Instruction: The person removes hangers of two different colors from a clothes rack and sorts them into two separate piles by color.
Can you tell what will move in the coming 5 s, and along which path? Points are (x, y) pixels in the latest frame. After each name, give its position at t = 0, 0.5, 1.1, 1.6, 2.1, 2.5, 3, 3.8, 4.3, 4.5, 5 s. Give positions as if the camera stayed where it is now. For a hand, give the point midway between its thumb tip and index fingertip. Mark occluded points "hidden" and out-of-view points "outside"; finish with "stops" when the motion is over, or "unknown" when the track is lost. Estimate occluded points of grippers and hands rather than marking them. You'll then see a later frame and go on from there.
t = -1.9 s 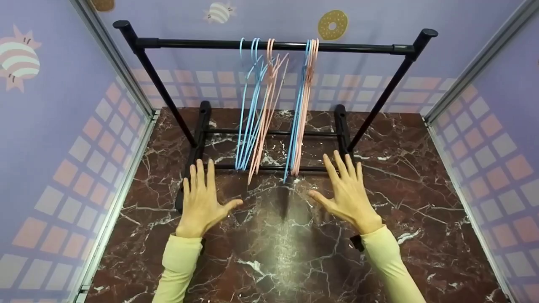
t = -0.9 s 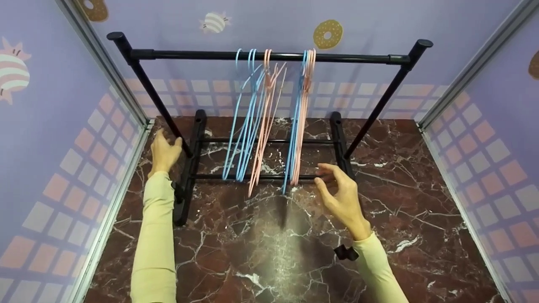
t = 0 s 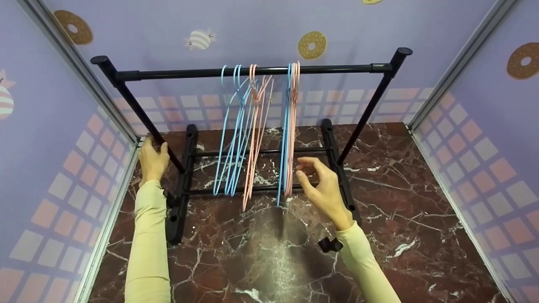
pink wire hanger: (294, 126) (294, 126) (293, 126) (298, 125) (313, 131) (332, 141) (353, 152) (368, 159) (387, 160) (398, 162) (393, 169)
right hand: (295, 163) (290, 152) (287, 148) (294, 145) (312, 148) (339, 162) (368, 178) (372, 189) (378, 191) (383, 192) (383, 198)

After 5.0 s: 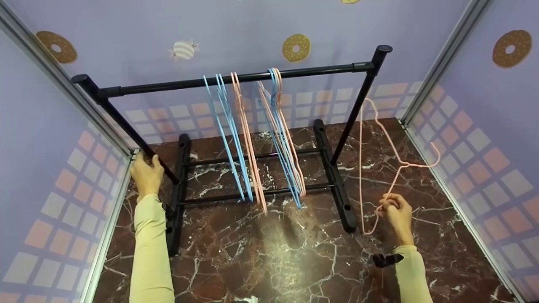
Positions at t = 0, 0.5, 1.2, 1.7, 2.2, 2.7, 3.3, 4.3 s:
pink wire hanger: (384, 167) (379, 180) (375, 188) stops
pink wire hanger: (286, 130) (286, 130) (286, 130) (286, 130) (286, 130) (286, 130) (286, 129) (298, 121)
right hand: (378, 196) (379, 206) (382, 212) (382, 213) (370, 189) (317, 152) (285, 141) (304, 140)

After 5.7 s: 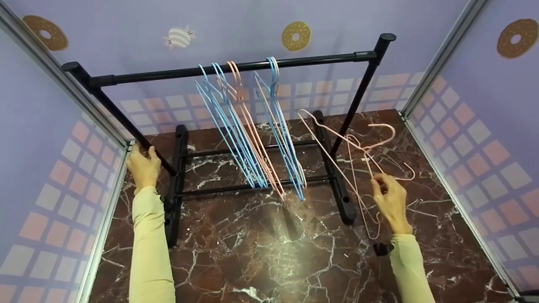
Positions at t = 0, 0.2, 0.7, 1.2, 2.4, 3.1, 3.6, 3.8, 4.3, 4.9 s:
pink wire hanger: (354, 162) (360, 165) (385, 166) (380, 175) (371, 183) stops
right hand: (369, 177) (374, 181) (383, 188) (382, 195) (374, 195) (316, 146) (299, 132) (293, 129) (285, 125) (283, 130)

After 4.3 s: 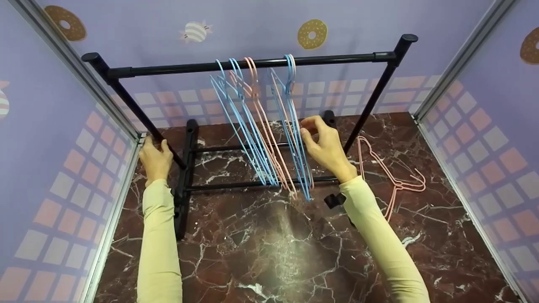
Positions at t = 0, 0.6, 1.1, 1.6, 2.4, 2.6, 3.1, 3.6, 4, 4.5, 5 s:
pink wire hanger: (294, 122) (297, 122) (302, 110) (321, 119) (345, 141) (350, 149) (376, 157) (401, 166) (399, 175) (392, 186) (388, 189)
right hand: (299, 124) (296, 129) (305, 126) (326, 138) (357, 163) (365, 168) (380, 176) (393, 187) (397, 196) (395, 203) (391, 203)

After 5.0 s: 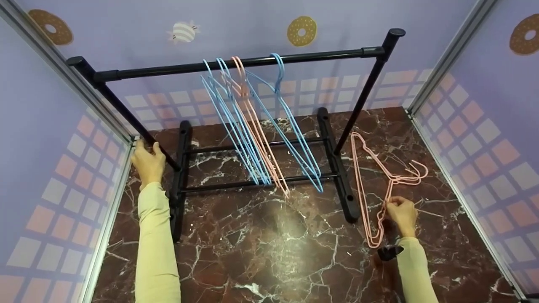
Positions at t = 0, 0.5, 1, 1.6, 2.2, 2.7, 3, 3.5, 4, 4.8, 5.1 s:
blue wire hanger: (289, 120) (289, 120) (289, 120) (289, 120) (289, 120) (289, 120) (290, 120) (293, 113) (313, 116) (320, 163) (310, 190)
right hand: (385, 198) (386, 203) (388, 193) (368, 156) (334, 136) (308, 129) (298, 130) (302, 129) (333, 136) (352, 173) (339, 190)

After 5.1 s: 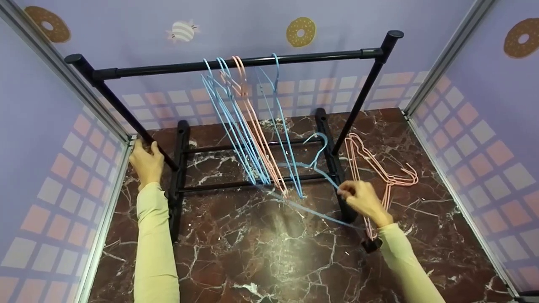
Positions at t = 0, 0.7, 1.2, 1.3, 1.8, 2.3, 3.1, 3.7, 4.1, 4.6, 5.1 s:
blue wire hanger: (309, 189) (297, 230) (298, 234) stops
blue wire hanger: (279, 124) (279, 124) (279, 124) (279, 124) (279, 124) (279, 124) (279, 124) (279, 124) (273, 125) (274, 125) (284, 114)
right hand: (337, 190) (329, 220) (333, 224) (333, 223) (331, 221) (327, 209) (308, 148) (287, 128) (279, 123) (284, 128) (297, 127)

